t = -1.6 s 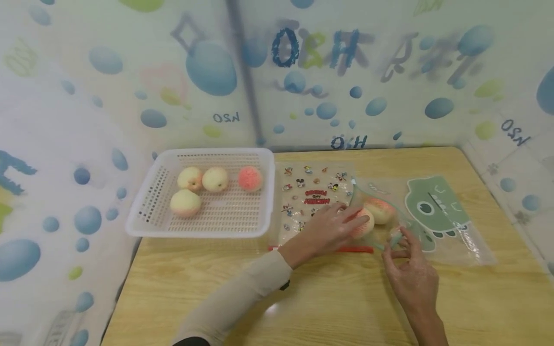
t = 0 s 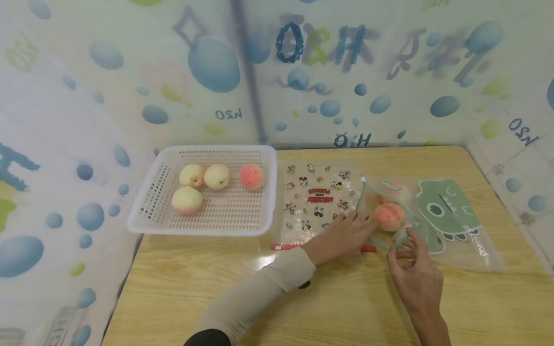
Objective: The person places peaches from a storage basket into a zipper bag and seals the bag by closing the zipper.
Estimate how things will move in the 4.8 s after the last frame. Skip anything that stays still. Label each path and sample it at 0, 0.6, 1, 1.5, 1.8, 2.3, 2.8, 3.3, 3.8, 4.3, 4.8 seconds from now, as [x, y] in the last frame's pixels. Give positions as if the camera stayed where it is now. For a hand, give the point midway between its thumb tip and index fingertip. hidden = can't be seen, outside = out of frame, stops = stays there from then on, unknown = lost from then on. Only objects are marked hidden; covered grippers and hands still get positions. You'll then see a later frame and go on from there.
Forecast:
red and yellow peach: [252, 176] [252, 176] [252, 176] [252, 176] [252, 176] [255, 176] [255, 178] [253, 184] [251, 194] stops
left hand: [369, 233] [343, 227] [313, 210] [286, 191] [267, 179] [252, 172] [250, 176] [248, 184] [248, 195] stops

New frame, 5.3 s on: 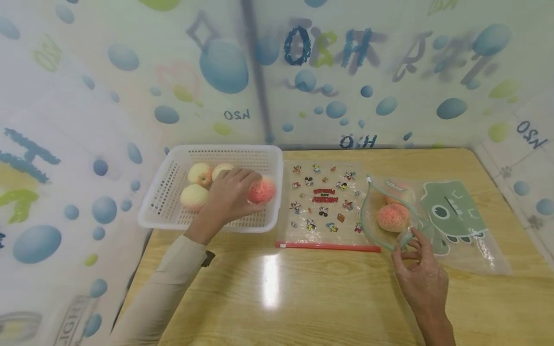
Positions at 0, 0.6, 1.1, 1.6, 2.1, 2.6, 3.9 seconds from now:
red and yellow peach: [262, 189] [268, 185] [291, 186] [326, 196] [349, 210] [380, 228] [397, 225]
left hand: [259, 191] [266, 187] [288, 188] [321, 199] [344, 214] [376, 231] [377, 235]

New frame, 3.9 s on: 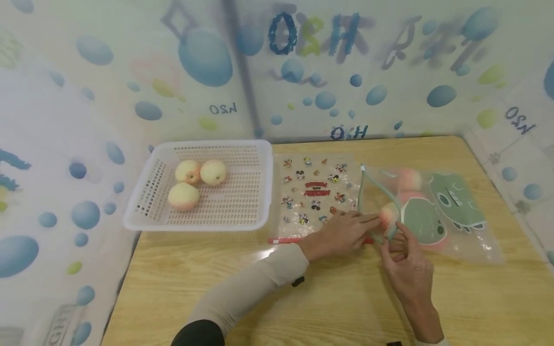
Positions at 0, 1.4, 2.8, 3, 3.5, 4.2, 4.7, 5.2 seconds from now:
clear zipper bag with green dinosaur print: [428, 211] [425, 213] [418, 215] stops
left hand: [369, 228] [318, 223] [249, 199] [235, 196] [214, 191] [189, 189] stops

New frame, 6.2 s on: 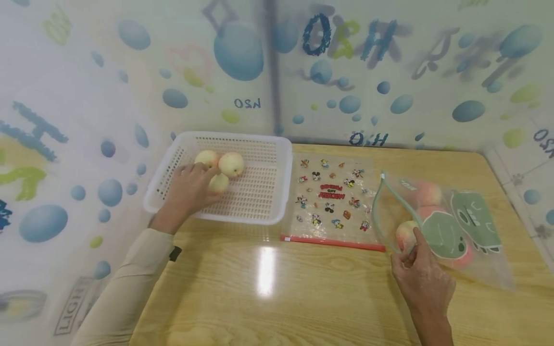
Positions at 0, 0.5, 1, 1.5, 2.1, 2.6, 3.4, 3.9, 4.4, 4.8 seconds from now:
pale yellow peach: [216, 183] [231, 181] [250, 180] [268, 181] [287, 181] [331, 194] [382, 217] [404, 203] stops
left hand: [216, 182] [229, 182] [247, 184] [264, 185] [284, 186] [326, 201] [379, 220] [369, 216] [370, 208] [380, 191]

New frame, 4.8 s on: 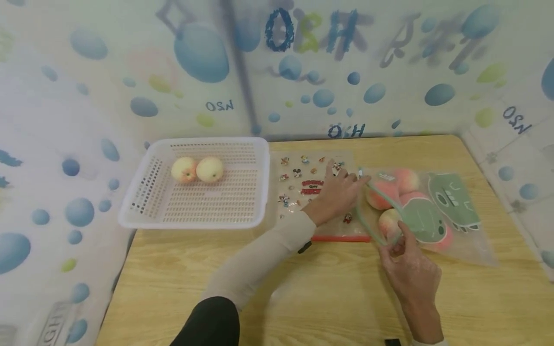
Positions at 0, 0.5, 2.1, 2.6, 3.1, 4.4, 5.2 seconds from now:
clear zipper bag with green dinosaur print: [424, 211] [425, 210] [456, 207] [452, 207] [427, 221] [409, 228] [415, 231]
left hand: [358, 183] [360, 183] [385, 157] [377, 158] [350, 181] [346, 207] [343, 209]
right hand: [390, 234] [403, 236] unknown

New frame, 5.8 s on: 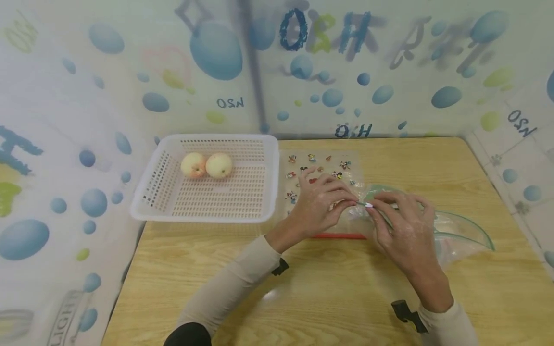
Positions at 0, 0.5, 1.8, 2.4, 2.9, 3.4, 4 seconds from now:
clear zipper bag with green dinosaur print: [428, 229] [421, 224] [398, 222] [393, 222] [389, 221] [389, 223] [394, 225]
left hand: [351, 202] [348, 201] [335, 195] [325, 191] [316, 191] stops
right hand: [365, 206] [371, 208] [406, 220] [413, 222] [416, 224] [428, 232] [449, 242]

